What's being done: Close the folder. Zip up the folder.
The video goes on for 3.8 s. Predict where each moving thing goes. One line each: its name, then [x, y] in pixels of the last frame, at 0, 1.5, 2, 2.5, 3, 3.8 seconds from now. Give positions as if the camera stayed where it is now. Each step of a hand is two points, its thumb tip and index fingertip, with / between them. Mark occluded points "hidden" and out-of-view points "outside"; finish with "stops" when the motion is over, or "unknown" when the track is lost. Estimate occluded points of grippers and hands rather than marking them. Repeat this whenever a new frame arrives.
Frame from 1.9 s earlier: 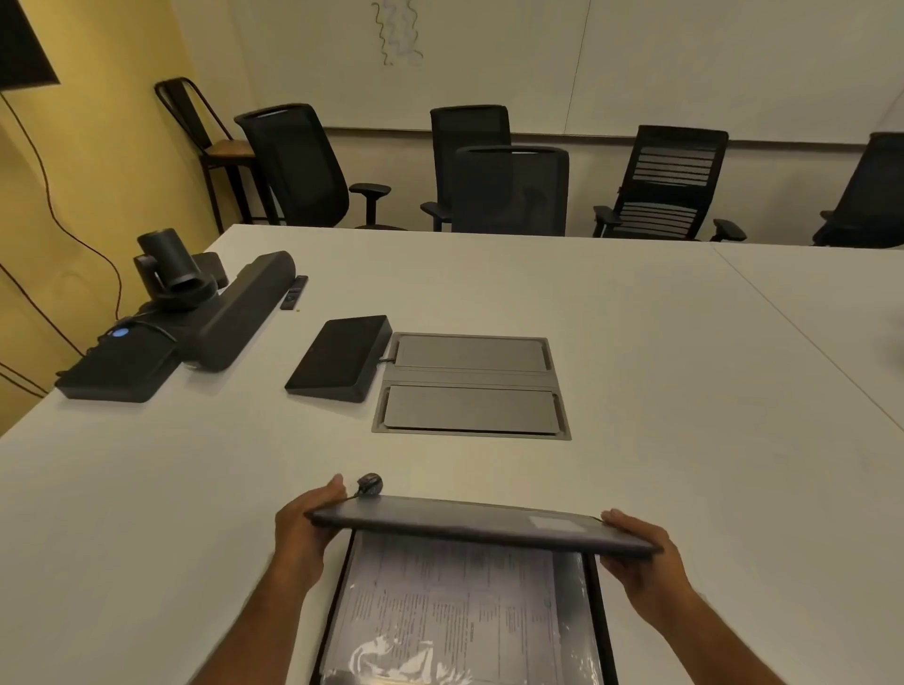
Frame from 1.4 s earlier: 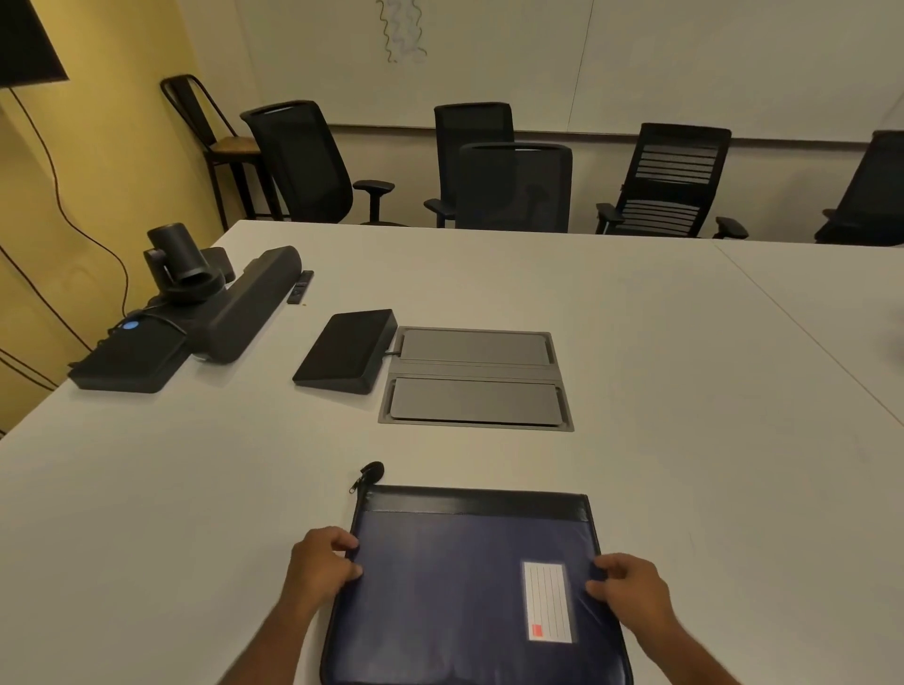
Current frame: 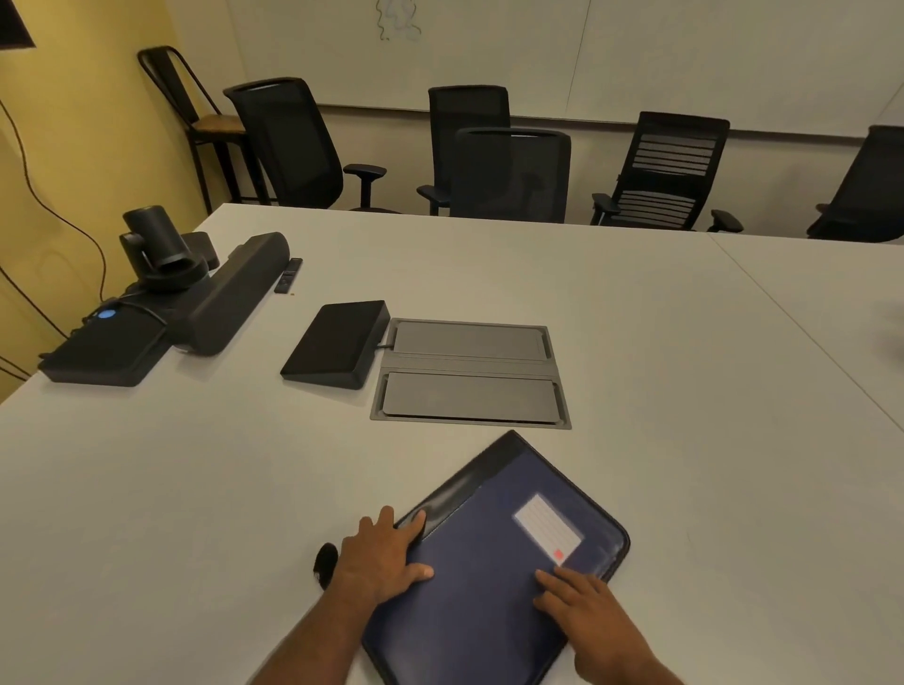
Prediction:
left hand: [433, 568]/[420, 509] [388, 667]/[386, 682] outside outside outside outside
right hand: outside/[541, 626] outside outside outside outside outside

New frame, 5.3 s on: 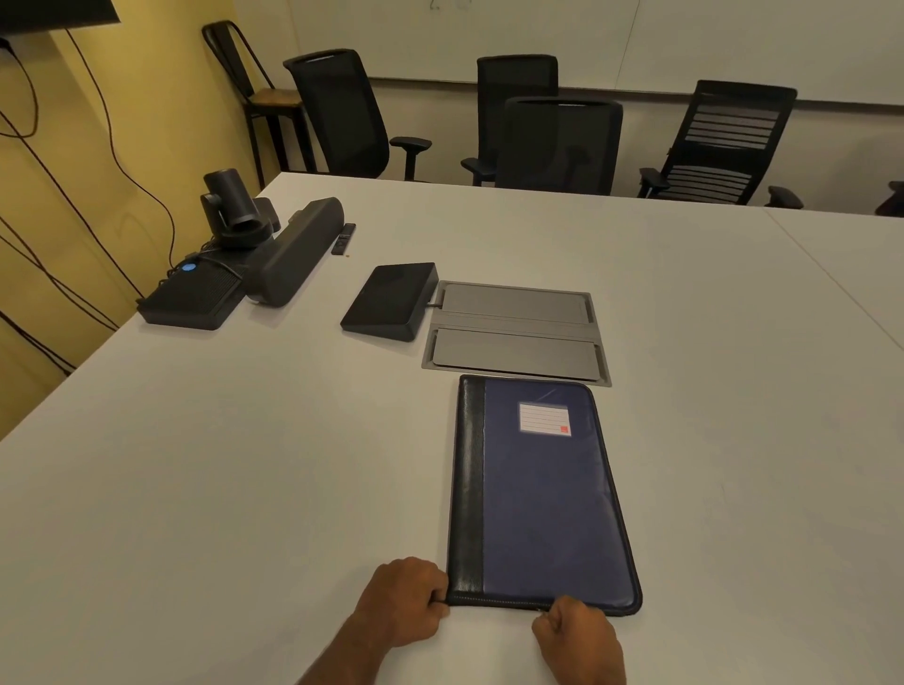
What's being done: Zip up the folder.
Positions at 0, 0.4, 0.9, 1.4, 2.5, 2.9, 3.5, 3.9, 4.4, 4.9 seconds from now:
left hand: [446, 604]/[432, 599] [445, 604]/[431, 598] [474, 603]/[444, 587] [612, 629]/[625, 545] [592, 611]/[616, 575] [595, 610]/[628, 546] [599, 618]/[633, 549] [605, 618]/[638, 550] [607, 604]/[638, 553] [635, 569]/[633, 532]
right hand: [541, 608]/[556, 623] [596, 622]/[615, 641] [630, 627]/[646, 640] [632, 618]/[655, 634] [645, 581]/[659, 596] [644, 581]/[654, 593] [646, 571]/[654, 586] [647, 541]/[647, 550] [624, 490]/[638, 504] [614, 474]/[627, 484]

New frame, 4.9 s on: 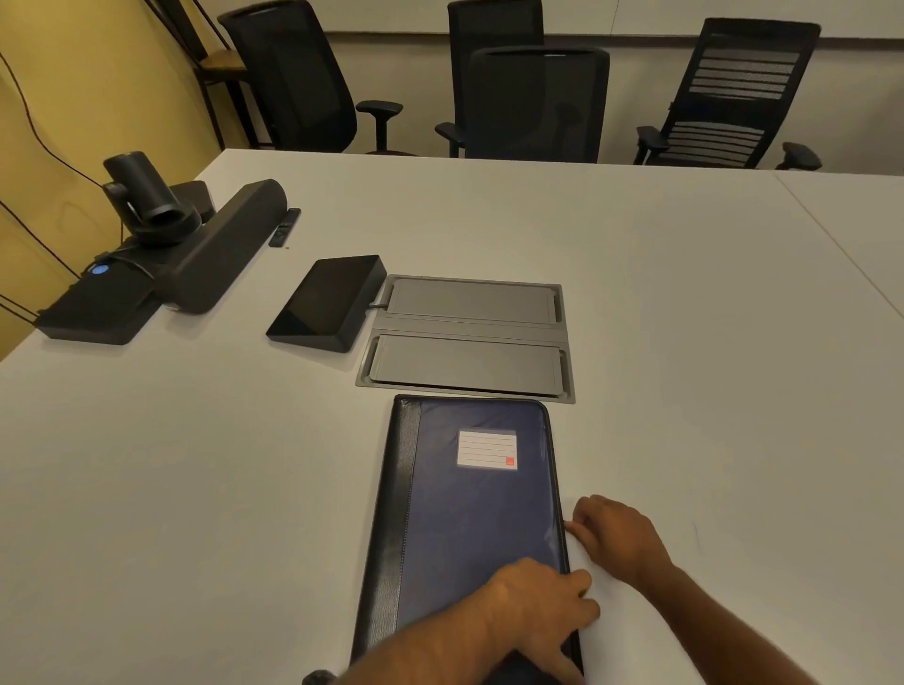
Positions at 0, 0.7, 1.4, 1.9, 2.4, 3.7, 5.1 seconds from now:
navy blue zippered folder: [468, 535] [467, 529] [468, 518] [468, 512] [469, 498] [466, 496] [476, 499]
left hand: [575, 657]/[580, 599] [553, 564]/[575, 535] [550, 563]/[572, 536] [560, 551]/[569, 537] [552, 410]/[541, 394] [507, 388]/[503, 391] [413, 382]/[410, 395]
right hand: [567, 520]/[582, 530] [570, 504]/[578, 510] [556, 437]/[570, 445] [552, 409]/[559, 414] [558, 404]/[553, 405] [542, 419]/[544, 425] [544, 419]/[544, 431]

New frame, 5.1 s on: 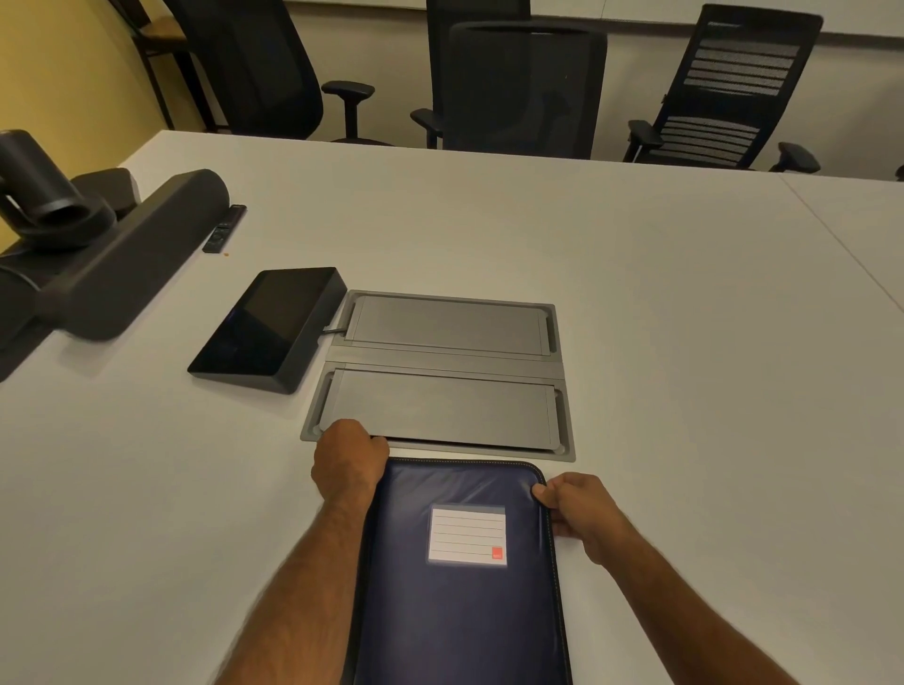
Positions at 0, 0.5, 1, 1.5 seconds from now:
left hand: [374, 437]/[370, 455] [360, 441]/[360, 459] [356, 444]/[358, 462] [355, 442]/[347, 465]

